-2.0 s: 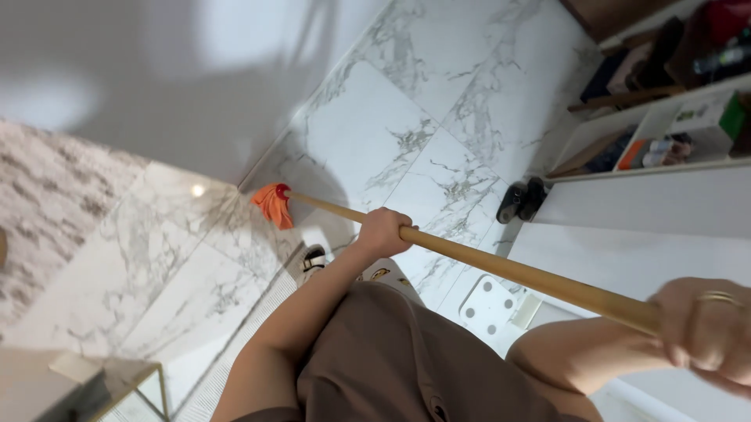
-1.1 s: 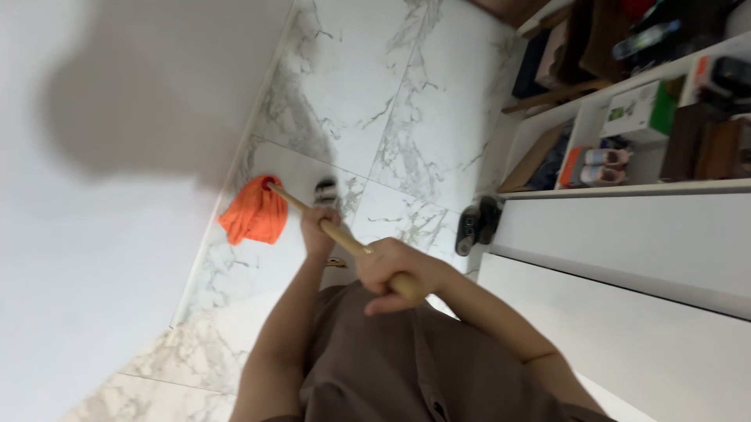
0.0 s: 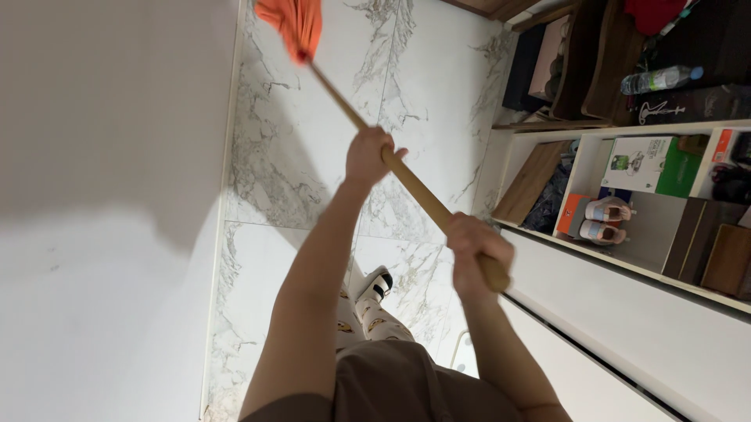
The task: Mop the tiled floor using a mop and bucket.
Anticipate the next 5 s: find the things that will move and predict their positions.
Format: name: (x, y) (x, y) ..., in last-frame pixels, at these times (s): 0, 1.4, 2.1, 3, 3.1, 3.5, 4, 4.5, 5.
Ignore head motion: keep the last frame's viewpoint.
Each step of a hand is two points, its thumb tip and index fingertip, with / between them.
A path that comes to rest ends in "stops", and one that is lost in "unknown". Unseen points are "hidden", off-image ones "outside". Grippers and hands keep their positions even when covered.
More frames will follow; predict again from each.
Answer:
orange mop with wooden handle: (356, 120) (475, 93) (433, 283) (437, 143) (438, 99) (525, 84) (584, 152) (501, 125) (477, 169)
left hand: (402, 153)/(388, 155) (474, 139)/(469, 122) (458, 268)/(448, 274) (434, 157)/(428, 162) (441, 130)/(433, 125) (521, 126)/(510, 124) (580, 206)/(567, 199) (506, 167)/(487, 167) (465, 193)/(454, 199)
right hand: (453, 238)/(458, 256) (491, 189)/(503, 202) (598, 333)/(594, 353) (517, 281)/(556, 277) (482, 234)/(517, 237) (581, 191)/(599, 204) (666, 273)/(664, 292) (624, 234)/(613, 251) (606, 254)/(613, 270)

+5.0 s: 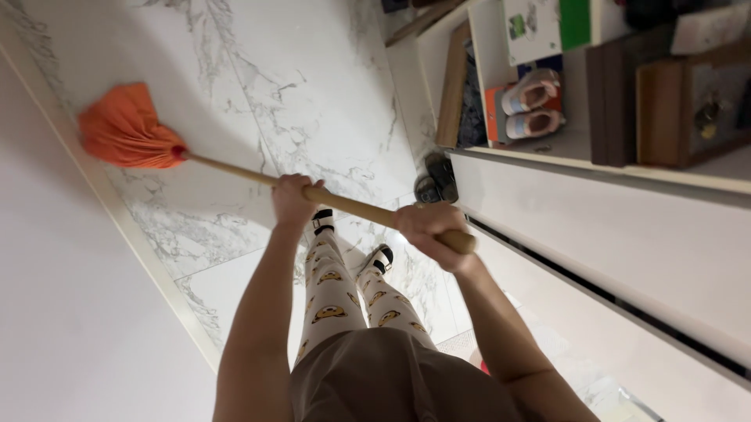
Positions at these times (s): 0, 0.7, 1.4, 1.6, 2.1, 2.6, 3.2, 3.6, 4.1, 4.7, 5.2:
orange mop with wooden handle: (268, 179) (498, 219) (274, 260) (264, 295) (444, 302) (466, 354) (279, 417) outside outside outside outside
left hand: (323, 181)/(313, 193) (505, 248)/(491, 247) (320, 257)/(318, 256) (305, 279)/(304, 278) (453, 284)/(447, 292) (468, 348)/(466, 351) (316, 377)/(310, 378) (382, 399)/(378, 407) outside outside outside
right hand: (412, 241)/(435, 252) (581, 396)/(583, 407) (414, 331)/(421, 337) (390, 347)/(413, 349) outside outside outside outside outside outside outside

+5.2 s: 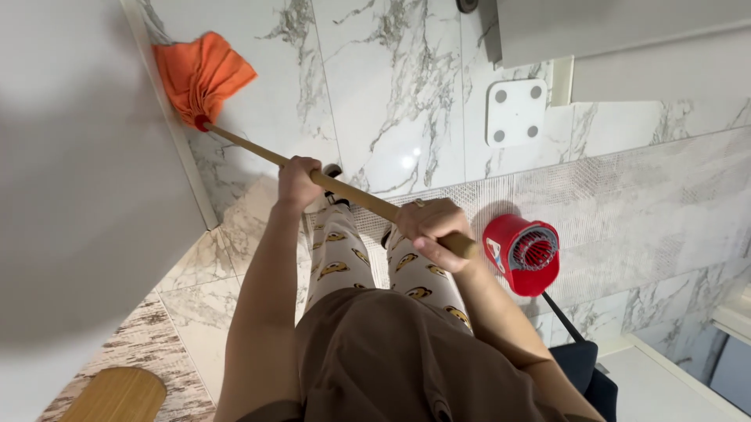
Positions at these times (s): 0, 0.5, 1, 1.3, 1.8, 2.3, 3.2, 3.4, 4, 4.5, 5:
orange mop with wooden handle: (275, 158) (481, 183) (536, 245) (455, 245) (317, 276) (495, 248) (515, 287) (457, 292) (350, 311) (397, 344) (308, 344)
left hand: (319, 179)/(322, 182) (490, 203)/(484, 206) (540, 270)/(534, 272) (481, 265)/(476, 264) (346, 271)/(350, 272) (488, 247)/(481, 253) (521, 307)/(511, 306) (480, 306)/(474, 306) (392, 285)/(389, 289) (467, 305)/(459, 304) (351, 277)/(346, 286)
right hand: (420, 244)/(443, 251) (624, 351)/(634, 354) (680, 417)/outside (637, 414)/(631, 417) (455, 373)/(465, 371) outside outside outside (530, 407)/(530, 399) outside (447, 388)/(457, 380)

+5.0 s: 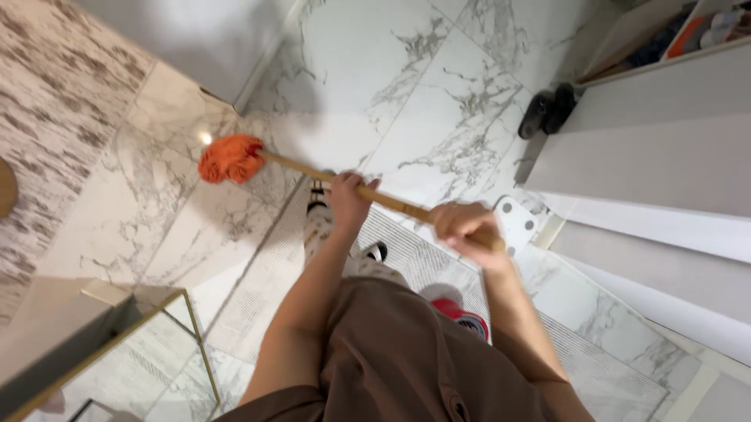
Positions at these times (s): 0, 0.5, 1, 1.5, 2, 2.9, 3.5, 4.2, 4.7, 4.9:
orange mop with wooden handle: (325, 177) (333, 4) outside (405, 55) (392, 211) outside (486, 129) (482, 292) (537, 177) (579, 153)
left hand: (376, 180)/(363, 187) (366, 53)/(353, 65) (404, 94)/(390, 59) (423, 116)/(427, 101) (441, 234)/(424, 235) (460, 137)/(450, 104) (490, 176)/(500, 158) (508, 314)/(488, 319) (521, 214)/(513, 207) (524, 206)/(520, 173)
right hand: (464, 243)/(472, 246) (354, 113)/(391, 113) outside (475, 150)/(457, 169) (554, 301)/(546, 310) (487, 53)/(486, 69) (526, 212)/(512, 228) outside (551, 297)/(563, 317) (561, 209)/(555, 225)

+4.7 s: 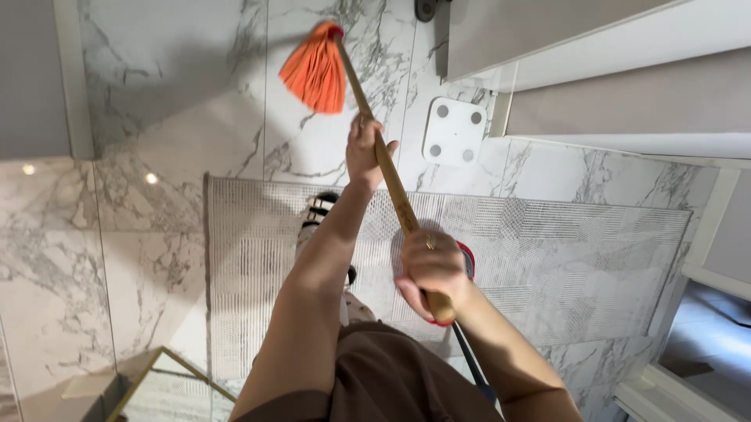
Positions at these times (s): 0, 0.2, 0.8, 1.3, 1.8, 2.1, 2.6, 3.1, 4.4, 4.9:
orange mop with wooden handle: (361, 103) (397, 43) (446, 146) (425, 298) (309, 269) (235, 227) (207, 245) (196, 253) (307, 271) (403, 235)
left hand: (399, 143)/(384, 141) (407, 128)/(384, 89) (462, 196)/(468, 168) (469, 322)/(444, 321) (365, 289)/(358, 295) (308, 234)/(301, 243) (284, 251)/(278, 255) (284, 258)/(273, 260) (371, 268)/(358, 277) (426, 254)/(423, 256)
right hand: (397, 272)/(424, 287) (408, 130)/(414, 153) (502, 258)/(501, 279) outside outside (322, 398)/(330, 395) outside outside outside (408, 377)/(406, 385)

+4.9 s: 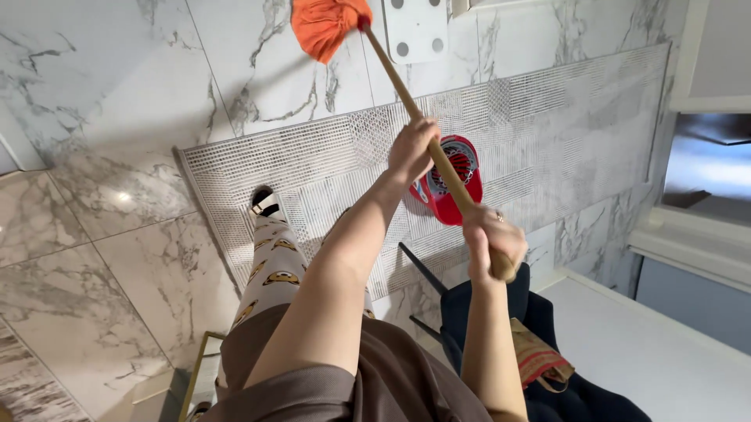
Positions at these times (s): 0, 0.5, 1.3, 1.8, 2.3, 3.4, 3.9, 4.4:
orange mop with wooden handle: (412, 109) (362, 176) (152, 245) (178, 260) (194, 174) (106, 110) stops
left hand: (436, 137)/(434, 139) (426, 210)/(406, 211) (245, 228)/(241, 230) (286, 219)/(274, 238) (274, 146)/(266, 166) (87, 37)/(90, 54) unknown
right hand: (470, 226)/(469, 240) (527, 330)/(515, 338) (330, 269)/(335, 288) (520, 323)/(504, 317) (360, 220)/(364, 200) (204, 99)/(190, 88) (192, 84)/(172, 72) (178, 68)/(160, 53)

